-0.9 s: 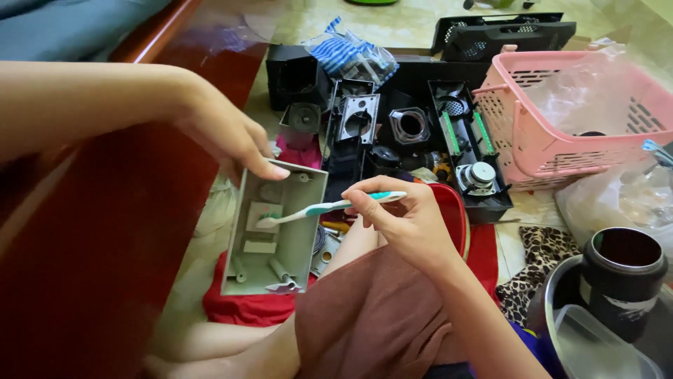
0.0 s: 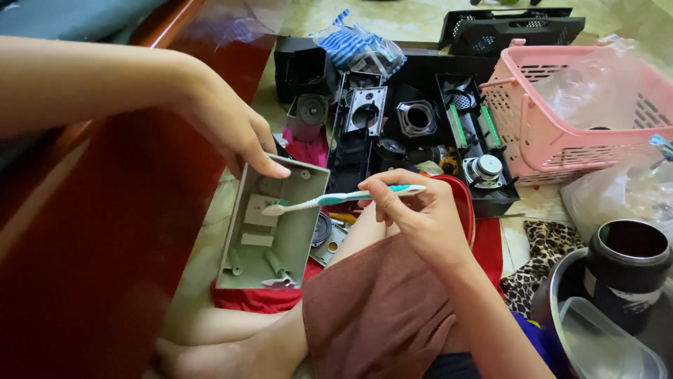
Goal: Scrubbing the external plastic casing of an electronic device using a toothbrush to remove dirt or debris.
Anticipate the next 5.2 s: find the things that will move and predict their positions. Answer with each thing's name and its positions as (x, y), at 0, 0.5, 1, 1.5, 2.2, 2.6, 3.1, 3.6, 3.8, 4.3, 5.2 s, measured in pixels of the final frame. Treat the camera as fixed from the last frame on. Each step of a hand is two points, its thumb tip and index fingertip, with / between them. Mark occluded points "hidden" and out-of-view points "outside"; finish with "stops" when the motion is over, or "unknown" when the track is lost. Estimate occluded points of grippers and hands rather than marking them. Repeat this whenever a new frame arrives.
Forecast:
gray plastic casing: (272, 223) (254, 218) (258, 219) (270, 214) (277, 225) (277, 223) (263, 216) (253, 220) (262, 217) (271, 226) (300, 258)
white and teal toothbrush: (343, 197) (338, 198) (339, 198) (343, 180) (327, 204) (333, 192) (319, 186) (313, 188) (319, 186) (321, 203) (343, 225)
left hand: (279, 175)/(259, 191) (257, 170)/(245, 179) (260, 171)/(247, 178) (278, 168)/(258, 179) (287, 176)/(266, 187) (286, 172)/(263, 183) (269, 167)/(250, 174) (258, 169)/(239, 181) (268, 169)/(250, 171) (280, 178)/(253, 190) (324, 213)/(305, 218)
right hand: (372, 190)/(361, 191) (369, 189)/(358, 189) (368, 190)/(360, 190) (374, 171)/(363, 169) (351, 194)/(341, 197) (357, 186)/(348, 184) (347, 185)/(339, 180) (342, 187)/(334, 182) (348, 182)/(338, 180) (349, 195)/(342, 196) (364, 210)/(361, 219)

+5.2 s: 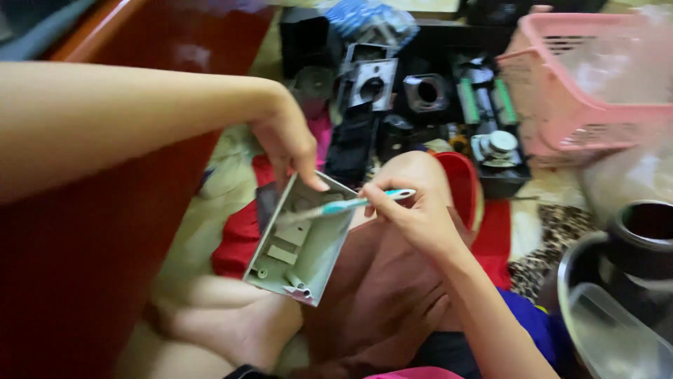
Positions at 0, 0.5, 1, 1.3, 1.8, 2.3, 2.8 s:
gray plastic casing: (301, 238) (310, 307) (331, 333) (324, 344) (320, 344) (317, 344) (315, 340)
white and teal toothbrush: (344, 205) (336, 271) (325, 338) (306, 367) outside outside (306, 374)
left hand: (326, 193)/(307, 198) (301, 228)/(307, 241) (292, 284)/(272, 270) (272, 281)/(306, 266) (275, 278)/(305, 261) (278, 277)/(292, 295) (273, 275)/(298, 275)
right hand: (366, 190)/(363, 199) (340, 239)/(342, 245) (338, 331)/(329, 323) (296, 361)/(302, 353) outside outside (281, 361)/(309, 372)

